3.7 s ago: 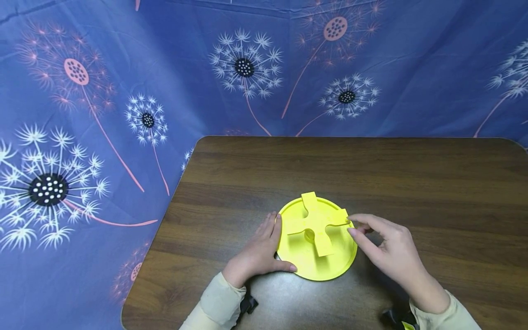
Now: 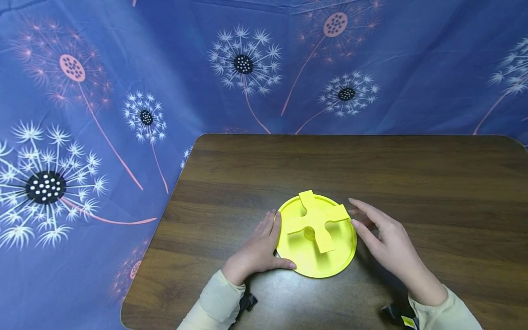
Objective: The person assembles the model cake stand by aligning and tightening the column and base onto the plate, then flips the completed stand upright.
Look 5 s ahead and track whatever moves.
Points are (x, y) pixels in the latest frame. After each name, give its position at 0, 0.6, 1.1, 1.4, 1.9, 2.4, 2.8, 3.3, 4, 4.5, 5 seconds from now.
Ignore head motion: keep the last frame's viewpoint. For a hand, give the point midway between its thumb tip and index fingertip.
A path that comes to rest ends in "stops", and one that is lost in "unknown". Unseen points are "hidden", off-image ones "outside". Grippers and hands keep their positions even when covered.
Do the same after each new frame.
right hand: (357, 214) (352, 216) (353, 227) (354, 234) (348, 240) (338, 248) (331, 252) (328, 253) (352, 225) (352, 217) (352, 226)

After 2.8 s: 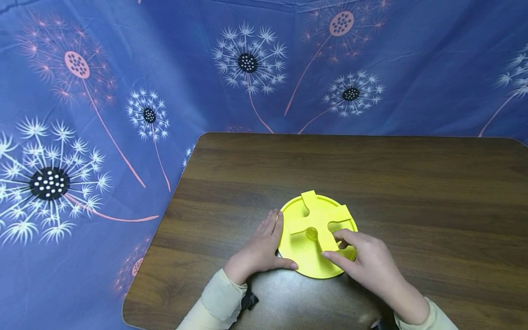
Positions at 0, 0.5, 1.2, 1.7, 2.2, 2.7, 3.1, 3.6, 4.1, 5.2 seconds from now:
right hand: (334, 252) (331, 254) (356, 226) (356, 218) (355, 227) (355, 238) (349, 242) (340, 250) (340, 253) (339, 255)

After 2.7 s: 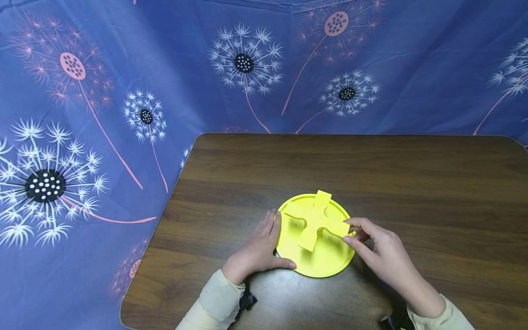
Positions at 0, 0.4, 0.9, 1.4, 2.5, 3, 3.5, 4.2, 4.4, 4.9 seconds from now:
right hand: (352, 236) (346, 241) (337, 249) (337, 251) (337, 254) (335, 250) (352, 235) (354, 240) stops

